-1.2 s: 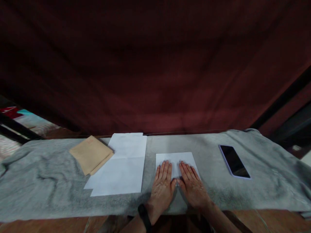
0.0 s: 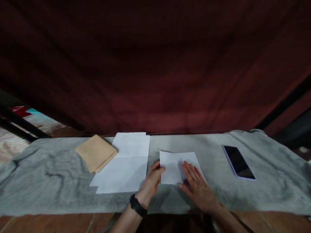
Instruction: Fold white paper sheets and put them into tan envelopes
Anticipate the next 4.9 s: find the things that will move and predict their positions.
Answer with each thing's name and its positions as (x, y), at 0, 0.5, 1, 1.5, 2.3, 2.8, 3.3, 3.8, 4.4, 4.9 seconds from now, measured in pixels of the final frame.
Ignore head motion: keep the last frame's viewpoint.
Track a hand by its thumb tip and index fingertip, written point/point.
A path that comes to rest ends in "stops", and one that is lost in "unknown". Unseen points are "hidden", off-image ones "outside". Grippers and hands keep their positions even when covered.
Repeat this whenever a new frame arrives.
folded white paper sheet: (180, 168) (193, 151) (181, 169) (181, 168) (180, 169) (180, 169) (185, 148) (180, 166) stops
left hand: (167, 169)/(165, 163) (175, 165)/(174, 158) (162, 171)/(161, 152) (180, 177)/(180, 164) (173, 178)/(168, 163) (173, 178)/(168, 163) (161, 164)/(161, 151) (175, 178)/(180, 166) (167, 171)/(167, 153) (189, 193)/(186, 172)
right hand: (181, 185)/(183, 166) (203, 160)/(193, 153) (200, 170)/(200, 160) (188, 172)/(187, 162) (191, 171)/(191, 160) (196, 168)/(196, 165) (196, 171)/(190, 168) (192, 172)/(189, 165) (186, 174)/(182, 163) (190, 176)/(184, 163)

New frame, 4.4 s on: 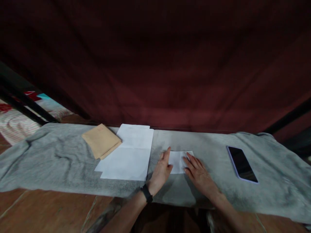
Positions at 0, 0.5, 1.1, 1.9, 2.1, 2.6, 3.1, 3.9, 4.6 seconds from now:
left hand: (168, 165)/(170, 148) (189, 187)/(187, 167) (189, 190)/(189, 170) (179, 181)/(181, 166) (174, 175)/(177, 165) (171, 169)/(178, 166) (169, 154)/(169, 148) (183, 172)/(180, 159) (177, 170)/(179, 157)
right hand: (187, 170)/(184, 159) (190, 172)/(186, 159) (196, 166)/(192, 157) (190, 166)/(189, 154) (192, 166)/(192, 155) (200, 167)/(193, 157) (193, 161)/(192, 166) (194, 164)/(192, 164) (179, 169)/(178, 158)

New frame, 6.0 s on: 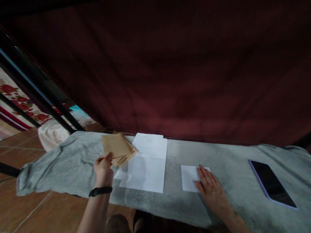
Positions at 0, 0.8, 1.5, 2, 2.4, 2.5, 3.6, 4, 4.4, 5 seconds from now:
folded white paper sheet: (196, 179) (196, 179) (196, 179) (196, 179) (196, 179) (197, 177) (205, 164) (208, 159) (205, 159) (205, 159)
tan envelope: hidden (182, 157) (199, 161) (198, 176) (185, 164) (175, 160) (176, 166) (178, 168) (178, 169) (183, 165)
right hand: (196, 184)/(198, 169) (202, 173)/(196, 169) (214, 166)/(209, 162) (214, 175)/(209, 172) (214, 165)/(206, 162) (206, 170)/(200, 162) unknown

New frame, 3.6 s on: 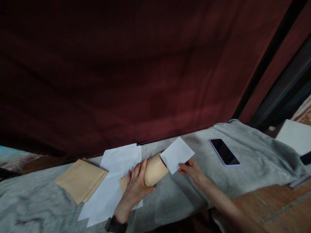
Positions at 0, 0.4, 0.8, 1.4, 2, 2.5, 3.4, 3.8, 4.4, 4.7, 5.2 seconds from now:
tan envelope: (147, 175) (149, 177) (149, 178) (152, 172) (159, 172) (162, 172) (170, 153) (168, 159) (170, 155) (173, 155) (177, 154)
left hand: (149, 186)/(145, 159) (149, 189)/(153, 162) (153, 190)/(153, 162) (154, 182)/(152, 157) (161, 182)/(162, 158) (163, 182)/(165, 159) (163, 167)/(159, 163) (177, 174)/(173, 171) (175, 171)/(172, 167) (178, 175)/(173, 168) (179, 173)/(175, 167)

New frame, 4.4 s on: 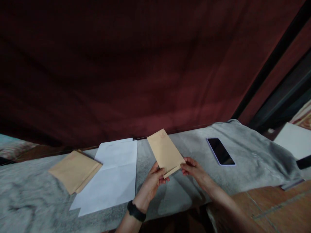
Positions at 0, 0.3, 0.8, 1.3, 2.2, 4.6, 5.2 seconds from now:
tan envelope: (165, 151) (168, 152) (172, 151) (174, 146) (173, 171) hidden (197, 149)
left hand: (168, 168)/(166, 163) (171, 173)/(167, 164) (172, 171)/(169, 164) (173, 163)/(173, 159) (170, 184)/(169, 174) (174, 186)/(178, 173) (173, 189)/(180, 180)
right hand: (180, 165)/(181, 164) (181, 165)/(181, 165) (184, 161)/(181, 158) (190, 162)/(183, 153) (177, 168)/(173, 160) unknown

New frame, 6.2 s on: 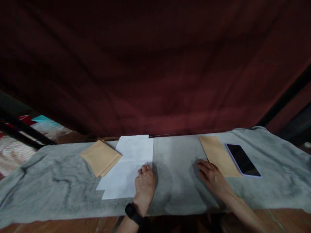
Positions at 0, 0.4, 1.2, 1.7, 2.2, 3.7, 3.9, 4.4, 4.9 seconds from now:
creased white paper sheet: (134, 164) (148, 166) (175, 165) stops
left hand: (148, 174)/(148, 169) (166, 178)/(167, 174) (184, 185)/(176, 169) (180, 185)/(177, 170) (174, 184)/(170, 169) (171, 187)/(168, 172) (170, 186)/(168, 172) (174, 171)/(173, 158) (172, 159)/(173, 150)
right hand: (202, 173)/(196, 167) (190, 170)/(185, 166) (194, 165)/(189, 159) (180, 172)/(178, 162) (181, 179)/(181, 165) (184, 182)/(185, 167) (185, 183)/(187, 167) (186, 170)/(184, 161) (173, 159)/(173, 150)

